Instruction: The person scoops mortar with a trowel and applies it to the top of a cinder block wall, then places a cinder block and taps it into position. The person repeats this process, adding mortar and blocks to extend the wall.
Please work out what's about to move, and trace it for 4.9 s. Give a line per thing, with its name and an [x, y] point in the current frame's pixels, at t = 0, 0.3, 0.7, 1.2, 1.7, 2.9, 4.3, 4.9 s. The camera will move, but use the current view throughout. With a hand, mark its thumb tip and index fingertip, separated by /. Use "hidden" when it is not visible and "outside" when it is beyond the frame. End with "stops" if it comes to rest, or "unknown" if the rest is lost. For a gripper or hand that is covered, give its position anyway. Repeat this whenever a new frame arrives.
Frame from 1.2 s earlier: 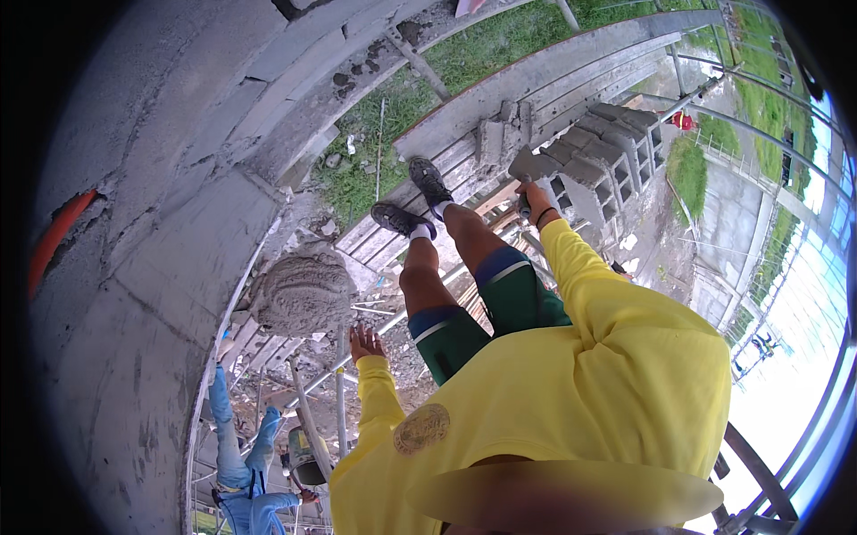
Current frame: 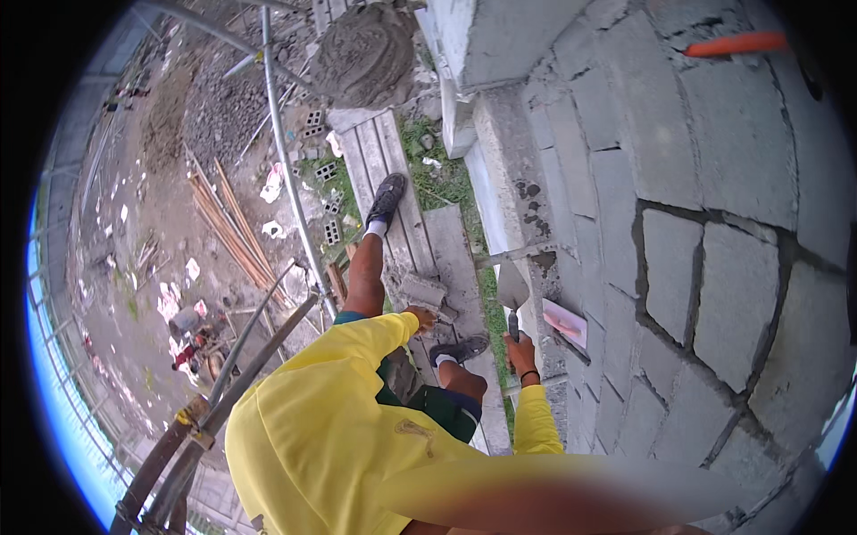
steel trowel with dark handle: [513, 301] [438, 182] [414, 81] [395, 67] [562, 171] hidden [394, 290] [387, 288]
left hand: [435, 314]/[435, 317] [444, 294]/[446, 296] [457, 262]/[463, 267] [453, 267]/[460, 271] [368, 224]/[382, 220] [332, 272]/[336, 270] [395, 322]/[393, 325] [390, 319]/[387, 324]
right hand: [504, 335]/[507, 341] [441, 212]/[447, 217] [408, 94]/[414, 95] [390, 85]/[396, 83] [565, 268]/[563, 255] unknown

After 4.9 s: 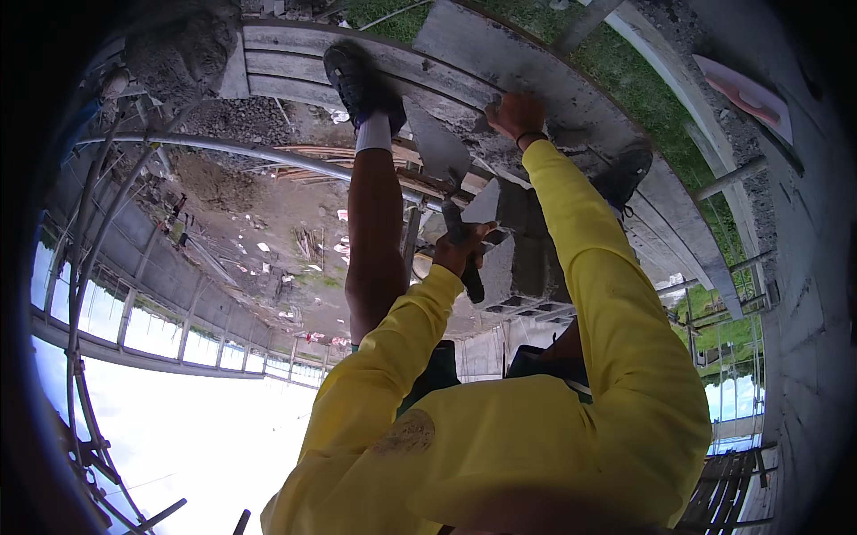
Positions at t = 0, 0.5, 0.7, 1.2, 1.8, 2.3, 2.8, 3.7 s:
steel trowel with dark handle: [450, 187] [485, 145] [467, 137] [372, 167] [377, 218] [376, 190] [444, 206] hidden
left hand: [480, 231]/[486, 230] [504, 195]/[512, 183] [491, 186]/[505, 176] [422, 193]/[436, 164] [432, 234]/[442, 210] [433, 229]/[451, 211] [534, 219]/[576, 166] [515, 121]/[554, 113]

